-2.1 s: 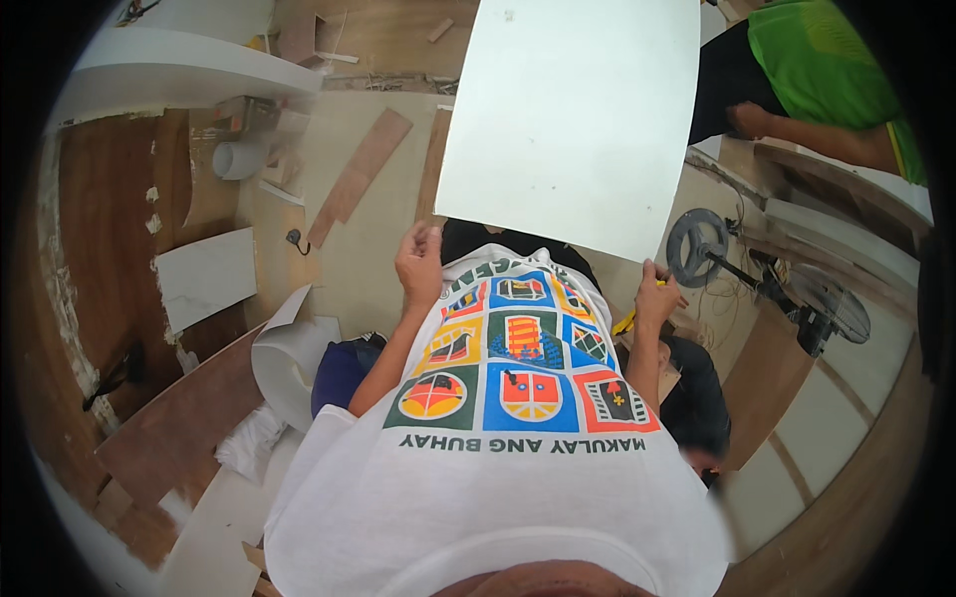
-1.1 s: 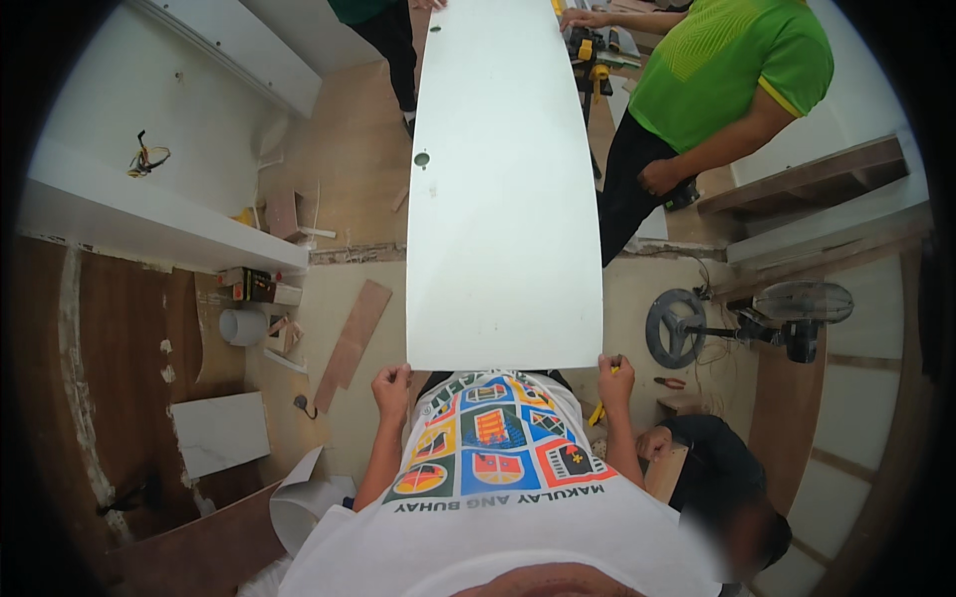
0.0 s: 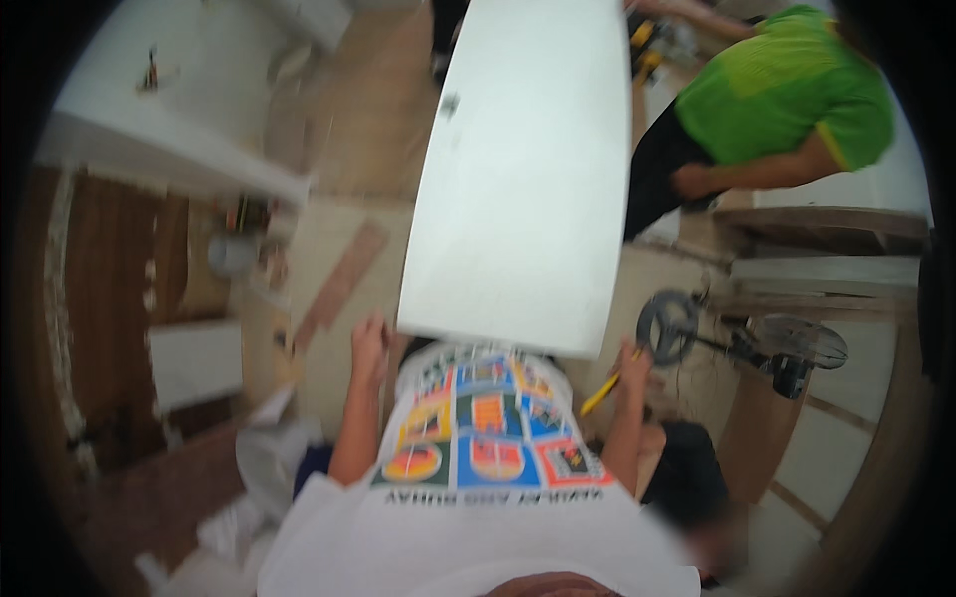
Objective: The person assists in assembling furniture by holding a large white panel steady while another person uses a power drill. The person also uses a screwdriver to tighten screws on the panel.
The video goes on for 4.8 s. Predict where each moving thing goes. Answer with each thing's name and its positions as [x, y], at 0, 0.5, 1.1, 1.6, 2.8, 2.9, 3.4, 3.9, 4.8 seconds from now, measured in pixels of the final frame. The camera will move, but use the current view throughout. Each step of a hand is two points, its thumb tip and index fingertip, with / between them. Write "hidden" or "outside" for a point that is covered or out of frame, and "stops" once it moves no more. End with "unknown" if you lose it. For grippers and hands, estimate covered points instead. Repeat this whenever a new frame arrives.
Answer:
large white and grey laminated panel: [526, 134] [526, 134] [526, 134] [526, 134] [526, 134] [526, 134] [526, 134] [526, 134] [605, 131]
yellow utility knife: [600, 394] [549, 366] [560, 399] [555, 393] [543, 356] [548, 356] [551, 336] [559, 315] [635, 376]
clear plastic film strip: hidden hidden [417, 237] [249, 256] [81, 196] [86, 207] [150, 276] hidden hidden
left hand: [380, 316]/[385, 329] [396, 321]/[401, 325] [380, 218]/[390, 225] [204, 234]/[209, 233] [62, 299]/[63, 292] [69, 342]/[70, 335] [346, 359]/[345, 345] [405, 287]/[403, 282] [463, 302]/[457, 301]
right hand: [625, 337]/[623, 349] [554, 324]/[555, 325] [557, 353]/[561, 358] [544, 361]/[547, 358] [498, 342]/[499, 340] [499, 345]/[501, 343] [499, 336]/[498, 331] [550, 312]/[556, 311] [637, 331]/[636, 335]

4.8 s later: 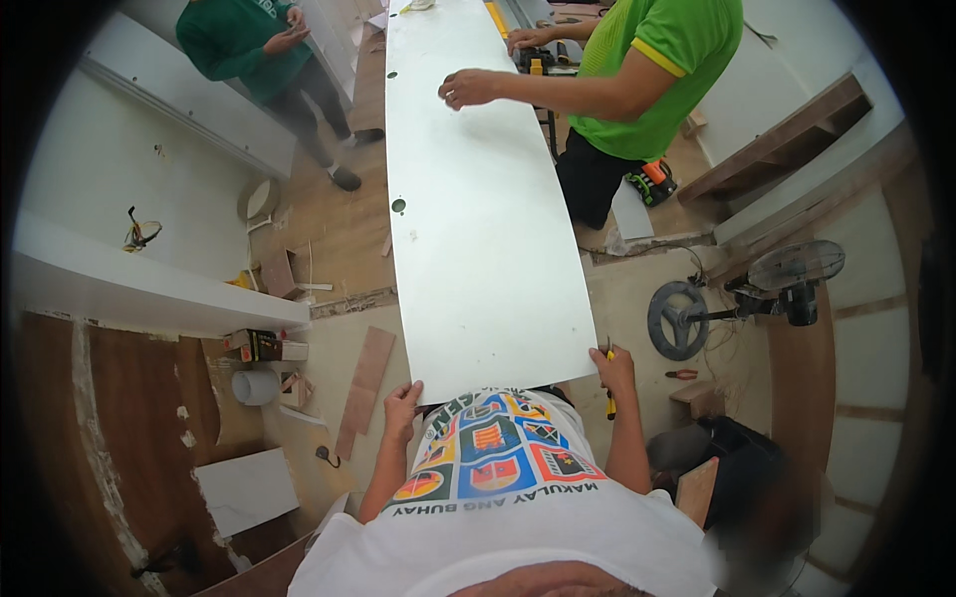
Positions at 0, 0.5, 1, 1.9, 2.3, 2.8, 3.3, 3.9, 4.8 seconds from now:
left hand: [419, 384]/[420, 384] [419, 388]/[422, 389] [421, 362]/[428, 368] [417, 358]/[413, 362] [408, 357]/[415, 362] [404, 359]/[413, 364] [404, 357]/[412, 367] [403, 357]/[416, 366] [402, 366]/[416, 370]
right hand: [592, 351]/[597, 354] [598, 356]/[601, 363] [598, 355]/[601, 364] [591, 329]/[595, 338] stops

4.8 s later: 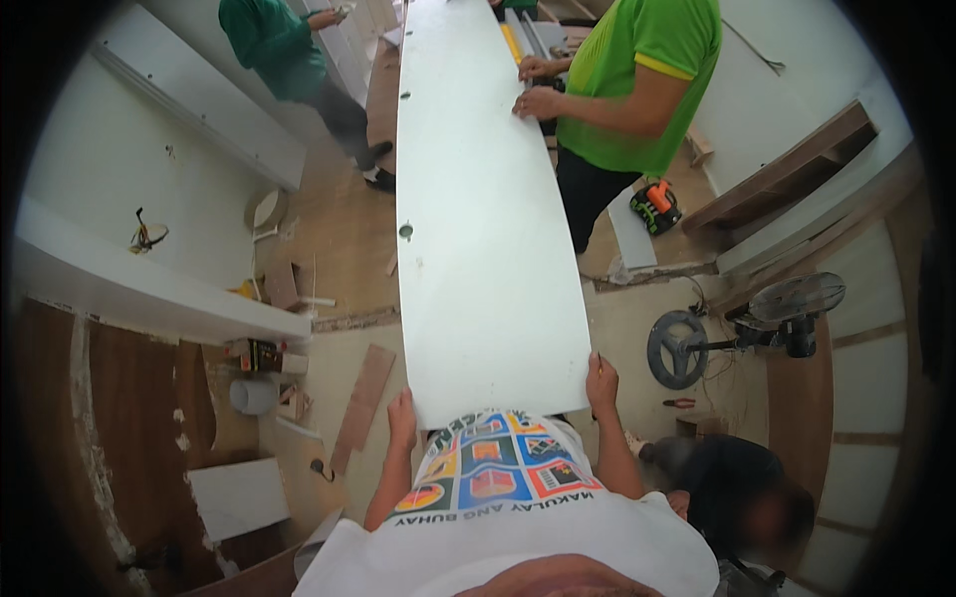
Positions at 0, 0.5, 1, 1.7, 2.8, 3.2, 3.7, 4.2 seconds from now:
large white and grey laminated panel: [484, 212] [482, 208] [473, 201] [474, 202] [456, 199] [433, 204] [479, 208] [497, 255]
yellow utility knife: hidden hidden hidden hidden hidden [558, 417] [494, 432] [443, 442]
left hand: [403, 389]/[417, 393] [429, 395]/[425, 395] [434, 391]/[432, 392] [427, 392]/[424, 392] [392, 386]/[392, 385] [339, 393]/[345, 394] [528, 456]/[487, 431] [626, 431]/[626, 408]
right hand: [593, 354]/[590, 366] [589, 351]/[590, 366] [596, 348]/[596, 361] [591, 349]/[592, 368] [577, 349]/[578, 369] [561, 353]/[559, 369] [477, 369]/[472, 380] [455, 404]/[448, 418]

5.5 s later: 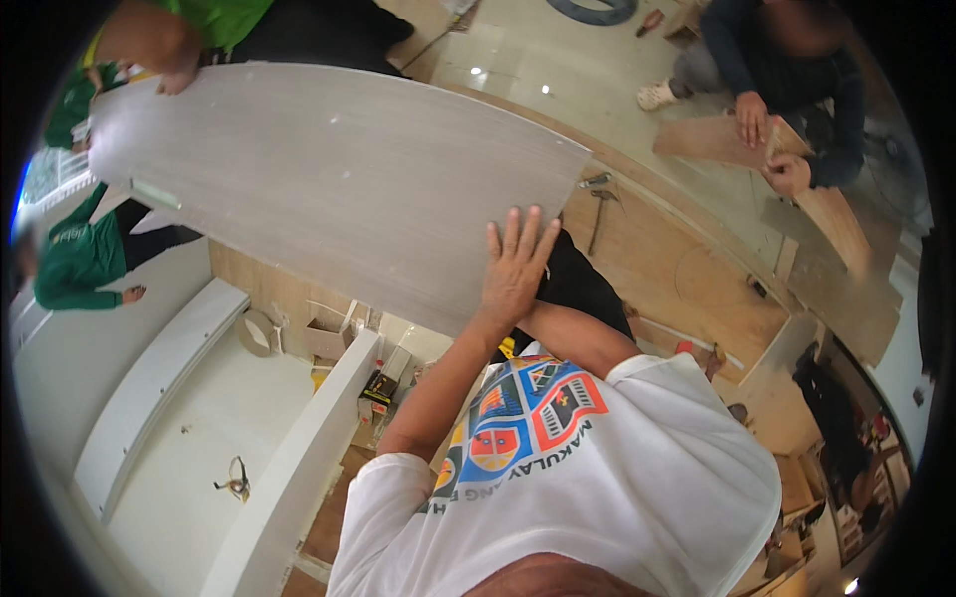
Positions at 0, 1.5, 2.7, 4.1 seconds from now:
large white and grey laminated panel: [336, 167] [326, 167] [307, 153] [318, 179]
yellow utility knife: [506, 348] [552, 233] [520, 216] hidden
left hand: [538, 261]/[552, 220] [404, 304]/[392, 308] [348, 274]/[364, 258] [367, 270]/[371, 255]
right hand: [468, 267]/[472, 285] [570, 190]/[565, 189] [510, 157]/[503, 164] [469, 215]/[474, 210]

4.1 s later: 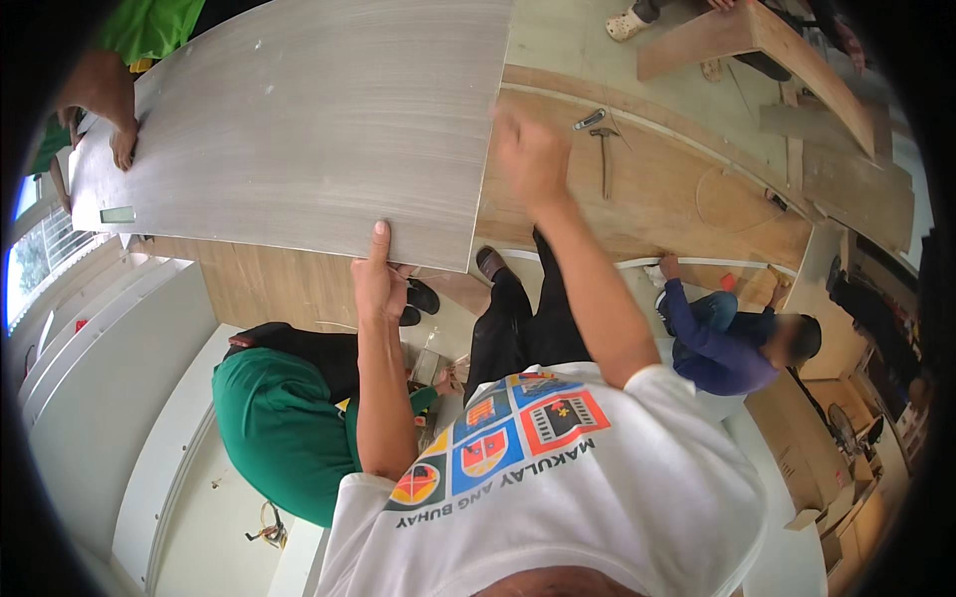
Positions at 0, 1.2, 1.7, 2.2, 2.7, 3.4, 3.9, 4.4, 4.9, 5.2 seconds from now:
large white and grey laminated panel: [306, 131] [296, 135] [299, 141] [298, 141] [325, 112] [304, 125] [309, 125] [305, 132] [295, 107] [295, 107]
yellow utility knife: hidden hidden hidden hidden hidden hidden [536, 217] [560, 132] [523, 222] [501, 275]
left hand: [382, 220]/[383, 212] [388, 225]/[386, 219] [399, 224]/[394, 227] [397, 229]/[392, 231] [383, 230]/[379, 227] [371, 242]/[370, 235] [373, 231]/[371, 231] [379, 228]/[375, 228] [384, 243]/[388, 240] [425, 280]/[426, 274]
right hand: [495, 113]/[499, 110] [514, 28]/[514, 26] [496, 133]/[497, 123] [514, 46]/[523, 52] [511, 5]/[515, 10] outside [469, 187]/[467, 180] [493, 82]/[495, 86] [491, 272]/[493, 269] [508, 226]/[501, 231]

